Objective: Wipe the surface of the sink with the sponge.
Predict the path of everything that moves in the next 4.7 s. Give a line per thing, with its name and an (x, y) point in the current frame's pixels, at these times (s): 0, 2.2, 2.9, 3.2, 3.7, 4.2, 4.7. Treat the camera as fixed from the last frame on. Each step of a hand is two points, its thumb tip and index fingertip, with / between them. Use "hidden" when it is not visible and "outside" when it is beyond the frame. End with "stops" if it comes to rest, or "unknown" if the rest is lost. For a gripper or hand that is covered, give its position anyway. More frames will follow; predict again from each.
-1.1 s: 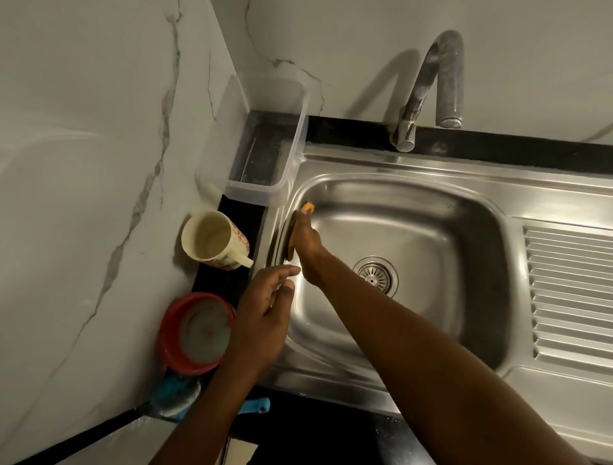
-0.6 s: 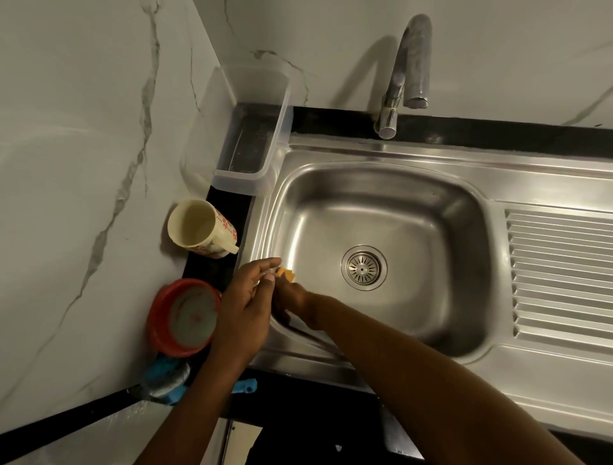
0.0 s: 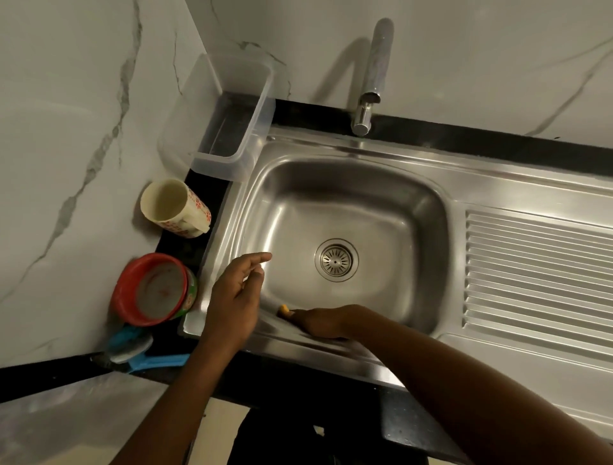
orange sponge cloth: (286, 312) hidden (406, 245) (400, 285) (353, 329) (280, 308) (283, 225)
left hand: (261, 269)/(273, 254) (298, 280)/(308, 265) (307, 286)/(318, 271) (305, 285)/(317, 271) (285, 274)/(298, 261) (260, 263)/(274, 252) (266, 268)/(280, 256)

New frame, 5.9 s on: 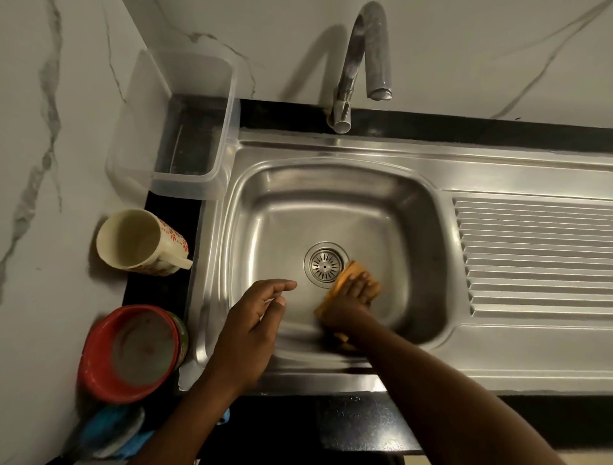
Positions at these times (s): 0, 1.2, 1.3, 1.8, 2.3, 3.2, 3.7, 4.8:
orange sponge cloth: (347, 290) (339, 322) (358, 322) (400, 323) (347, 258) (273, 246) (219, 151) (208, 151)
left hand: (280, 298)/(296, 283) (294, 285)/(309, 272) (298, 287)/(313, 274) (332, 308)/(343, 295) (364, 271)/(362, 285) (249, 219)/(242, 210) (97, 200)/(97, 172) (89, 249)/(111, 222)
right hand: (319, 305)/(356, 277) (352, 326)/(346, 330) (373, 325)/(373, 334) (382, 335)/(397, 333) (391, 287)/(361, 257) (309, 291)/(276, 237) (205, 150)/(190, 109) (162, 105)/(204, 111)

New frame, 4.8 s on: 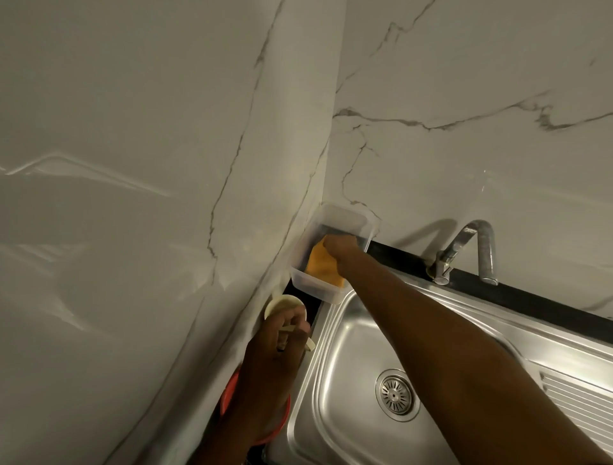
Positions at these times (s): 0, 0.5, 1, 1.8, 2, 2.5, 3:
blue dish brush: outside outside outside outside outside (243, 452) (251, 446)
left hand: (303, 321)/(303, 307) (304, 328)/(311, 313) (299, 442)/(304, 421) outside outside outside outside
right hand: (323, 236)/(342, 242) (357, 262)/(354, 246) (342, 434)/(332, 414) outside outside outside outside/(249, 464)

